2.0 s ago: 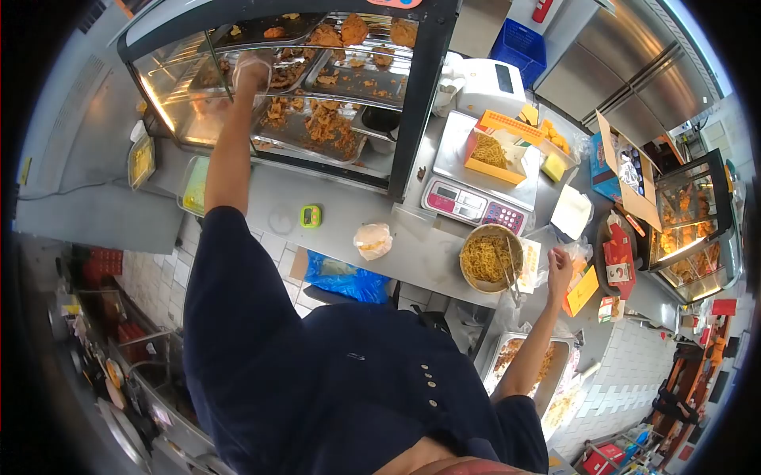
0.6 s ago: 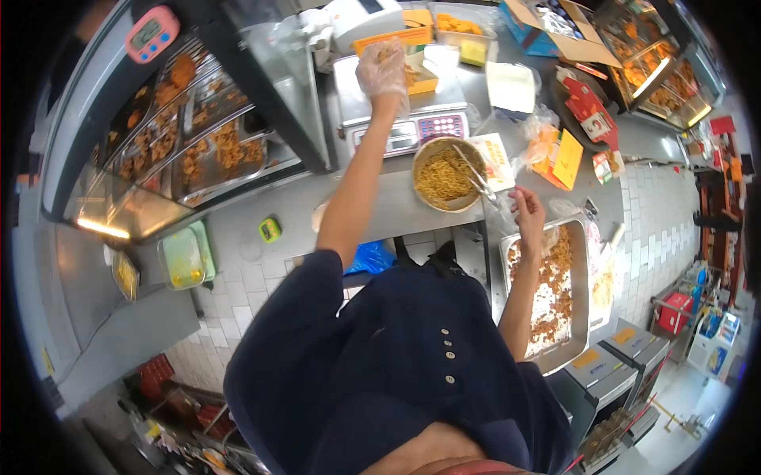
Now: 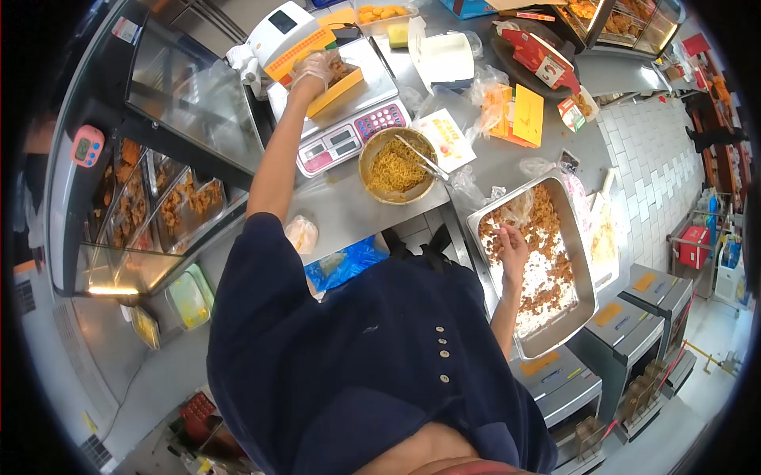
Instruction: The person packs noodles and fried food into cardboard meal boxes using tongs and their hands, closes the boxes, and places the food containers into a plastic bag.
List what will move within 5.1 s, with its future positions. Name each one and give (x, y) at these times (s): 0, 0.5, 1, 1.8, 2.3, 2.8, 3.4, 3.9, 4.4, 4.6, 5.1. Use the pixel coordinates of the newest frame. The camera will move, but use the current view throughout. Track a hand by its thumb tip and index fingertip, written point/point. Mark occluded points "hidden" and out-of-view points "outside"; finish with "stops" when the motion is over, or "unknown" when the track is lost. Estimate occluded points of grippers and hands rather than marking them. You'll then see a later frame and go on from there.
orange cardboard meal box: (327, 83) (327, 83) (327, 83) (327, 83) (327, 83) (327, 83) (328, 91) (336, 200) (342, 237) (337, 229) (339, 217)
metal tongs: (423, 158) (423, 158) (423, 158) (423, 158) (423, 158) (423, 158) (423, 158) (419, 156) (415, 155) (426, 152) (426, 176)
handful of fried chicken pieces: (334, 65) (329, 67) (331, 74) (327, 74) (327, 74) (327, 74) (342, 81) (351, 189) (353, 228) (347, 217) (348, 207)
left hand: (340, 67)/(335, 60) (330, 63)/(326, 54) (321, 63)/(326, 57) (134, 211)/(132, 207) (134, 213)/(125, 214) (310, 169)/(311, 170) (307, 109)/(308, 117) (312, 231)/(312, 212) (331, 263)/(326, 247) (331, 255)/(328, 245) (332, 248)/(330, 247)
right hand: (503, 229)/(501, 226) (489, 213)/(487, 208) (480, 204)/(477, 199) (428, 177)/(427, 171) (456, 187)/(456, 183) (362, 68)/(372, 66) (371, 76)/(374, 77) (378, 179)/(379, 169) (399, 183)/(404, 166) (428, 177)/(430, 156) (432, 183)/(427, 166)

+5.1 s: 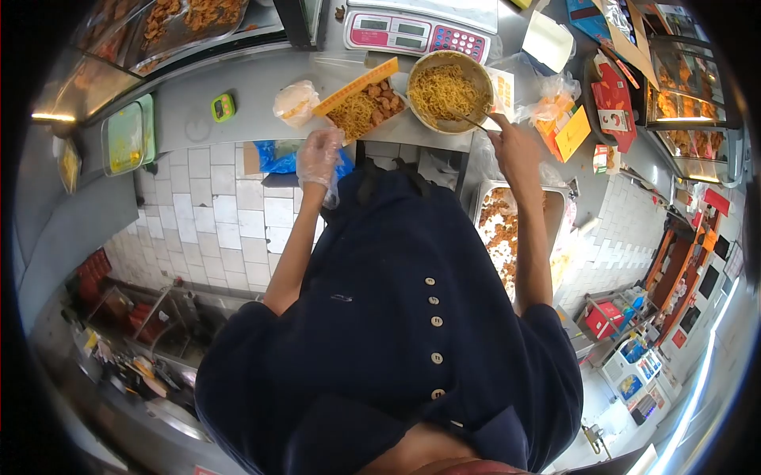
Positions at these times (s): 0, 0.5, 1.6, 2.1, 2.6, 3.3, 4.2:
metal tongs: (467, 119) (469, 111) (636, 93) (513, 57) (376, 111) (364, 104) (393, 92)
tongful of yellow noodles: hidden hidden (592, 62) (457, 52) (345, 117) (343, 117) hidden
left hand: (337, 135)/(332, 132) (344, 130)/(344, 127) (329, 94)/(310, 83) (321, 92)/(309, 81) stops
right hand: (490, 134)/(494, 116) (488, 130)/(493, 129) (637, 159)/(636, 150) (548, 132)/(552, 118) (397, 126)/(399, 116) (373, 102)/(377, 99) (403, 108)/(395, 94)

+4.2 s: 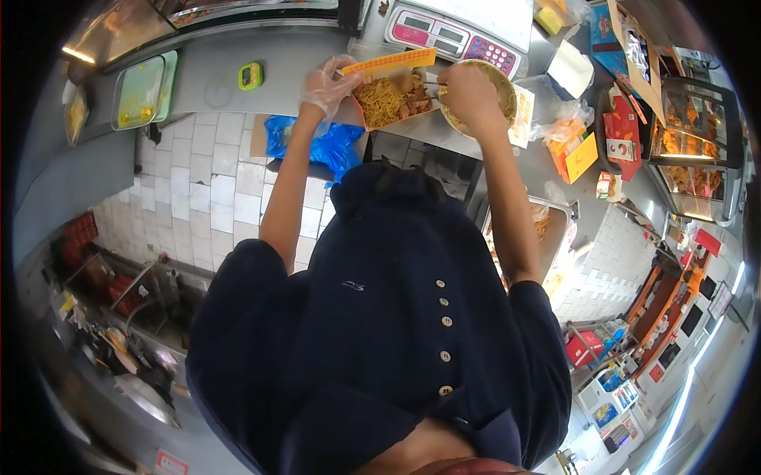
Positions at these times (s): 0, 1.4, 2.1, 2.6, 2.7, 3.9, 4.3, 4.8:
metal tongs: (430, 88) (428, 94) (447, 110) (487, 114) (491, 119) (568, 110) (639, 116) (658, 117)
tongful of yellow noodles: hidden hidden hidden hidden hidden (534, 76) (606, 69) (620, 71)
right hand: (440, 103)/(435, 89) (455, 106)/(455, 106) (455, 119)/(458, 101) (505, 129)/(511, 115) (509, 130)/(513, 119) (579, 149)/(580, 143) (628, 159)/(629, 149) (638, 163)/(642, 148)

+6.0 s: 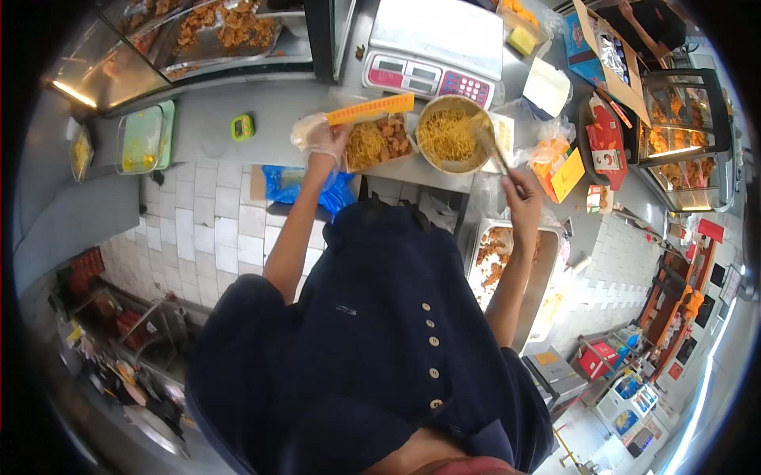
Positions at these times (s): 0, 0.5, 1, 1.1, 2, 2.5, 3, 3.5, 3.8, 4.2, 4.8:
orange cardboard meal box: (376, 138) (381, 141) (378, 141) (378, 144) (371, 114) (399, 79) (407, 80) (412, 82) (406, 78) (418, 72) (523, 219)
metal tongs: (497, 152) (464, 162) (480, 176) stops
handful of fried chicken pieces: (396, 135) (400, 139) (398, 137) (397, 139) (387, 97) (414, 61) (417, 61) (421, 63) (415, 60) (434, 54) (544, 217)
left hand: (351, 127)/(346, 125) (353, 127)/(342, 130) (350, 127)/(339, 133) (349, 133)/(337, 139) (331, 124)/(316, 119) (373, 92)/(355, 88) (383, 94)/(366, 101) (380, 104)/(365, 106) (377, 99)/(370, 103) (383, 96)/(368, 85) (474, 223)/(481, 194)
right hand: (511, 179)/(513, 171) (477, 171)/(485, 160) (393, 154)/(396, 165) (391, 156)/(398, 158) (413, 123)/(413, 118) (435, 91)/(438, 78) (451, 91)/(436, 77) (455, 96)/(441, 84) (449, 90)/(439, 79) (459, 94)/(451, 78) (523, 259)/(532, 242)

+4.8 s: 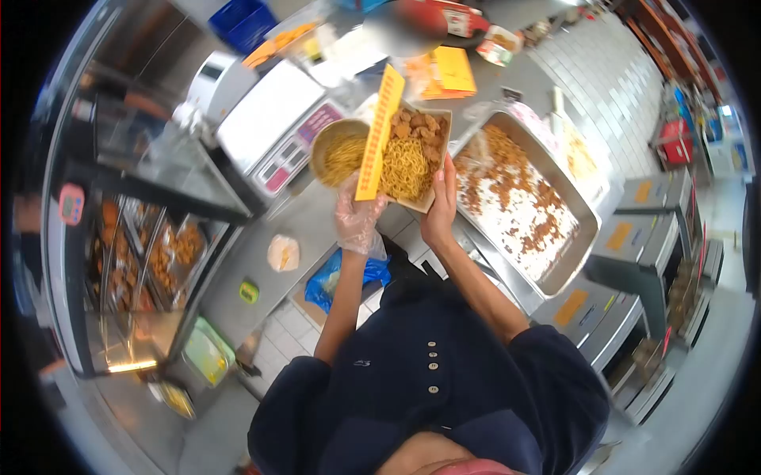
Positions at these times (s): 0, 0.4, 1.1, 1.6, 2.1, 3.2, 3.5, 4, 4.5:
orange cardboard meal box: (408, 152) (589, 275) (640, 301) (669, 225) (666, 161) (617, 42) (592, 14) outside outside
handful of fried chicken pieces: (419, 129) (608, 269) (652, 299) (677, 219) (671, 154) (621, 37) (595, 12) outside outside
left hand: (382, 198)/(363, 177) (574, 296)/(573, 272) (533, 237)/(525, 219) (546, 188)/(535, 176) (568, 147)/(561, 139) (556, 35)/(550, 32) (580, 22)/(578, 26) (590, 6)/(590, 9) outside/(592, 1)
right hand: (442, 173)/(444, 152) (605, 293)/(600, 279) (651, 311)/(646, 300) (679, 233)/(673, 224) (676, 163)/(670, 160) (629, 42)/(621, 42) (604, 16)/(596, 16) outside outside

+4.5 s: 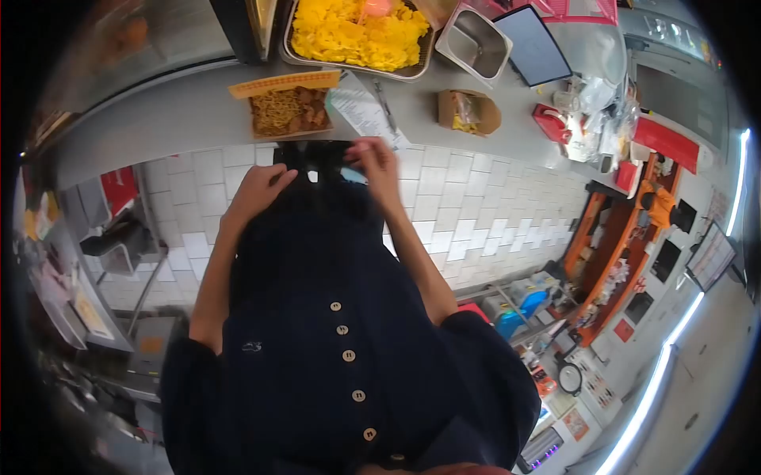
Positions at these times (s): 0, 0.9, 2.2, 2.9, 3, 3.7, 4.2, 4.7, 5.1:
orange cardboard meal box: (289, 108) (289, 108) (289, 108) (289, 108) (289, 108) (289, 108) (289, 108) (289, 97) (292, 86)
small brown kraft food box: (468, 113) (467, 113) (471, 116) (503, 111) stops
left hand: (294, 169)/(282, 179) (439, 168)/(433, 165) (405, 156)/(397, 151) (405, 167)/(396, 150) (406, 168)/(398, 149) (407, 173)/(401, 159) (365, 158)/(361, 148) (245, 89)/(222, 79) (260, 89)/(235, 72)
right hand: (362, 144)/(356, 141) (484, 114)/(481, 107) (495, 114)/(498, 108) (414, 122)/(415, 116) (394, 125)/(399, 117) (381, 124)/(380, 116) (383, 113)/(384, 94) (307, 81)/(337, 41) (297, 85)/(347, 45)

